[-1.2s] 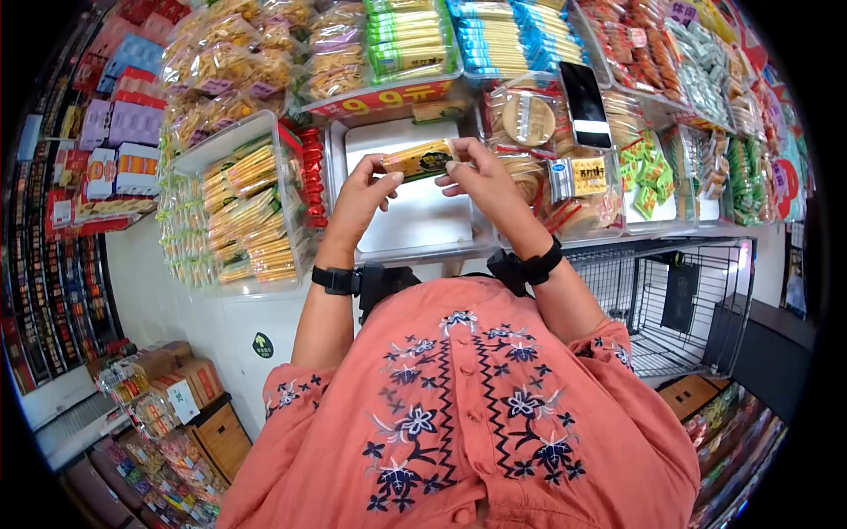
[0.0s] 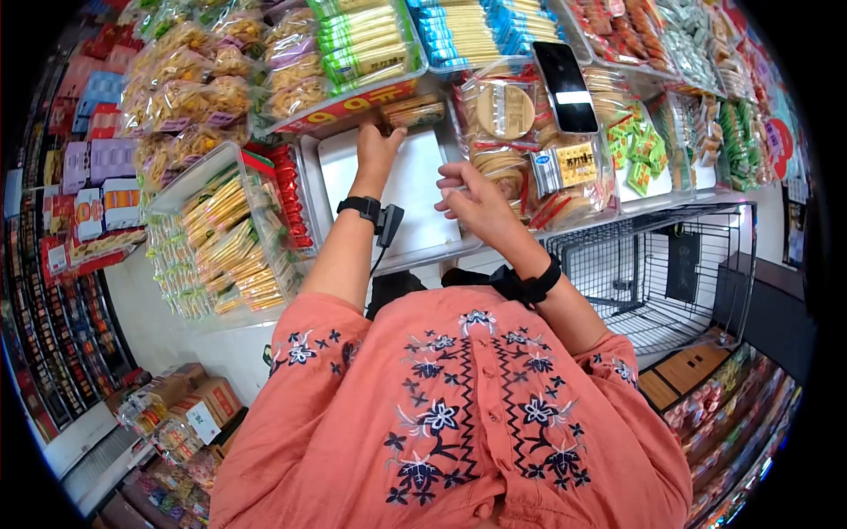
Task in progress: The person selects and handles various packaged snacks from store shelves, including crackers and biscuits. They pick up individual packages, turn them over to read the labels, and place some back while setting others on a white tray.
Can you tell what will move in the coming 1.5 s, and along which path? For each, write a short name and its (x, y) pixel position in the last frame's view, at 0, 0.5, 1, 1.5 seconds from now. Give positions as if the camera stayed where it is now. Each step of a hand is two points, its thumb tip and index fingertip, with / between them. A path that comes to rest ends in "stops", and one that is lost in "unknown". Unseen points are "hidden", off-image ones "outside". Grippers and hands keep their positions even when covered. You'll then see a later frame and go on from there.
yellow and green biscuit stick packet: (413, 115) (413, 115) (393, 132) (393, 132)
left hand: (402, 125)/(390, 116) (403, 125)/(383, 115) (271, 182)/(267, 168) (222, 194)/(213, 190)
right hand: (446, 192)/(442, 174) (437, 195)/(432, 176) (381, 191)/(376, 181) (362, 199)/(356, 190)

